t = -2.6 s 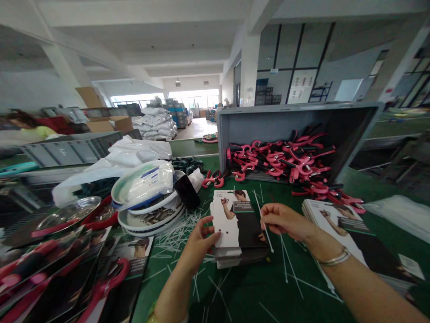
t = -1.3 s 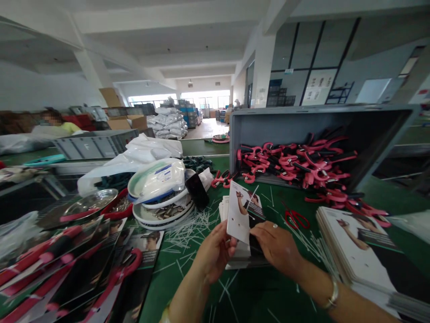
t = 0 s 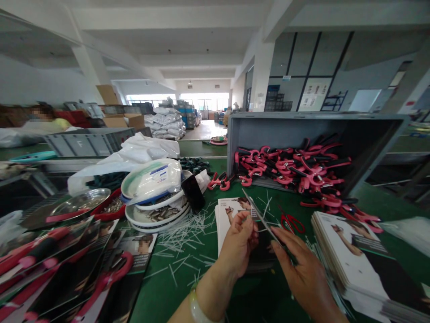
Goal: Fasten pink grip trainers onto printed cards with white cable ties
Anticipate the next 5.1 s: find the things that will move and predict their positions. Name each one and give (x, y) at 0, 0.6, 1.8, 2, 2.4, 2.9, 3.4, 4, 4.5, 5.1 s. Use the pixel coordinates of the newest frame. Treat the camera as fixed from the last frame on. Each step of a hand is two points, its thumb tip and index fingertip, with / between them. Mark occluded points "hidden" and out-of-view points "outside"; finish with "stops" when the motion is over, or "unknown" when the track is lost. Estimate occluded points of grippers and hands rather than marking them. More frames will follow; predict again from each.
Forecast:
printed backing card: (261, 218) (262, 218) (239, 226) (241, 225) (243, 224) (241, 217) (237, 215) (233, 220) (232, 221) (239, 229)
pink grip trainer: hidden hidden hidden hidden hidden hidden (305, 167) (238, 189) (235, 212) (237, 213)
white cable tie: (264, 215) (264, 228) (234, 241) (240, 234) (240, 234) (240, 234) (240, 234) (240, 234) (240, 234) hidden
left hand: (254, 217)/(252, 218) (264, 221)/(262, 225) (210, 223)/(214, 229) (224, 233)/(221, 226) (235, 246)/(218, 217) (235, 257)/(219, 221) (233, 250)/(224, 222) (234, 252)/(224, 222) (232, 248)/(219, 219) (234, 204)/(232, 198)
right hand: (276, 244)/(270, 229) (277, 243)/(274, 227) (254, 252)/(255, 227) (256, 254)/(255, 231) (275, 220)/(272, 207) (296, 175)/(307, 169) (294, 169)/(295, 173) (243, 193)/(234, 187) (255, 225)/(240, 223) (240, 217)/(238, 220)

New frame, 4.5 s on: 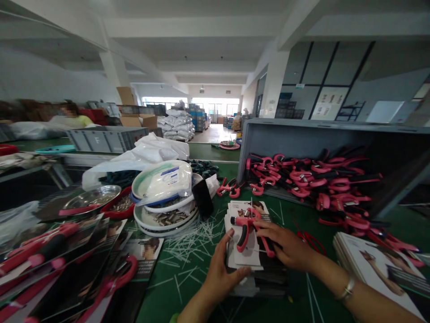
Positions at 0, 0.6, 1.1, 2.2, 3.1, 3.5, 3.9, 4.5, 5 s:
printed backing card: (253, 239) (262, 249) (262, 249) (262, 249) (262, 249) (267, 257) (263, 255) (265, 258) (268, 255)
pink grip trainer: (251, 225) (253, 226) (254, 234) (257, 236) (259, 235) (259, 235) (254, 237) (255, 238) (258, 238)
left hand: (247, 267)/(232, 231) (249, 215)/(246, 209) (253, 220)/(254, 218) (251, 225)/(258, 226) (255, 225)/(258, 226) (258, 231)/(259, 229) (250, 237)/(251, 225) (252, 232)/(252, 222) (260, 271)/(263, 264)
right hand: (274, 243)/(256, 238) (256, 232)/(253, 234) (256, 223)/(255, 222) (257, 227)/(259, 238) (261, 231)/(257, 227) (254, 227)/(249, 226) (260, 240)/(255, 243) (266, 254)/(262, 261) (278, 270)/(266, 254)

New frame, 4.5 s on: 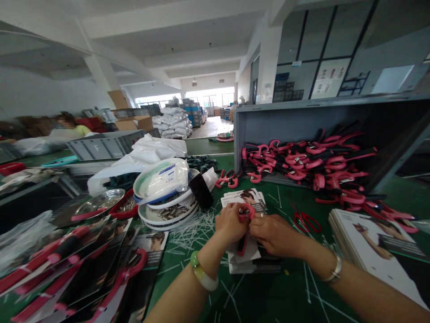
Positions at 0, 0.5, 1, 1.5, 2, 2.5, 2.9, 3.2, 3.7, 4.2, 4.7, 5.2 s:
printed backing card: (252, 238) (253, 235) (250, 233) (247, 232) (245, 228) (244, 227) (245, 227) (246, 225) (245, 224) (249, 224) (254, 225) (254, 228)
pink grip trainer: (249, 223) (250, 222) (246, 221) (243, 222) (241, 217) (241, 217) (240, 216) (241, 214) (241, 213) (247, 216) stops
white cable tie: hidden hidden (248, 232) (237, 233) (237, 221) (236, 223) (236, 224) (238, 223) (236, 224) (238, 227) (243, 230) (237, 225)
left hand: (245, 217)/(246, 208) (253, 251)/(256, 244) (247, 234)/(247, 234) (226, 238)/(226, 235) (230, 224)/(235, 221) (232, 224)/(236, 221) (234, 227)/(238, 224) (237, 225)/(239, 224) (233, 231)/(233, 225) (236, 230)/(234, 226) (241, 234)/(238, 231) (240, 226)/(240, 221)
right hand: (258, 236)/(255, 242) (269, 248)/(258, 235) (252, 238)/(248, 232) (244, 233)/(242, 235) (243, 221)/(239, 219) (240, 223)/(237, 226) (239, 225)/(235, 219) (241, 219)/(241, 224) (241, 214)/(240, 222) (242, 236)/(244, 244) (255, 240)/(251, 247) (304, 221)/(308, 222)

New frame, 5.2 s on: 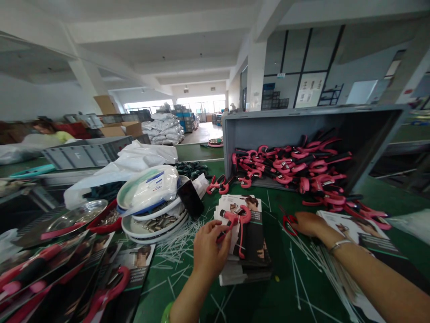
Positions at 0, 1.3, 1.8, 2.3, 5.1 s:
printed backing card: (244, 233) (246, 231) (246, 231) (240, 230) (127, 273)
pink grip trainer: (237, 223) (240, 220) (240, 221) (236, 225) (126, 279)
red scissors: (290, 223) (258, 221) (255, 220) (261, 223) (295, 222)
left hand: (229, 232)/(230, 227) (238, 223)/(238, 228) (238, 223)/(238, 228) (210, 215)/(206, 208) (151, 279)/(153, 257)
right hand: (292, 223)/(296, 224) (262, 222)/(248, 211) (260, 221)/(247, 212) (262, 230)/(255, 218) (298, 243)/(293, 244)

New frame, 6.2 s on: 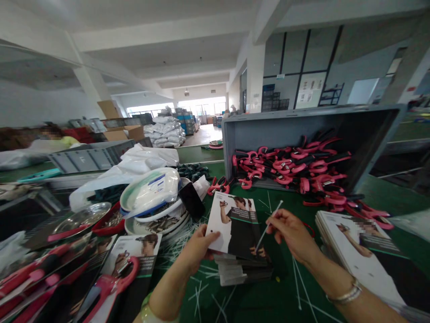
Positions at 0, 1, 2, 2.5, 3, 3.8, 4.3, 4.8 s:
printed backing card: (234, 226) (235, 222) (247, 231) (242, 235) (218, 232) (232, 228) (235, 222) (240, 224)
white cable tie: (268, 226) (266, 223) hidden hidden (223, 217) hidden hidden hidden
left hand: (223, 231)/(219, 230) (245, 247)/(227, 226) (239, 251)/(232, 226) (228, 251)/(230, 227) (215, 243)/(218, 228) (225, 241)/(227, 227) (230, 238)/(225, 224) (233, 242)/(232, 231)

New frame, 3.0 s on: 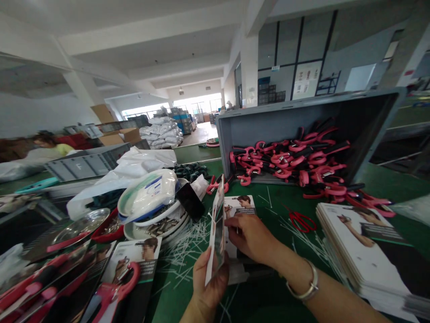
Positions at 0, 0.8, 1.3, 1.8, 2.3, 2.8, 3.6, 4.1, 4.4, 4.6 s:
printed backing card: (218, 231) (232, 227) (234, 221) (238, 223) (241, 227) (236, 220) (235, 228) (236, 227) (231, 224) (228, 222)
white cable tie: (220, 218) hidden hidden hidden (239, 224) (234, 213) (234, 220) (236, 224) (235, 223) (235, 219)
white cable tie: hidden hidden hidden hidden hidden hidden hidden (276, 214) (257, 224) (258, 225)
left hand: (214, 244)/(216, 229) (223, 242)/(225, 227) (228, 239)/(223, 224) (231, 242)/(231, 231) (234, 242)/(232, 230) (228, 226)/(221, 214) (226, 237)/(219, 222) (227, 244)/(222, 229) (228, 240)/(220, 228) (230, 237)/(219, 226)

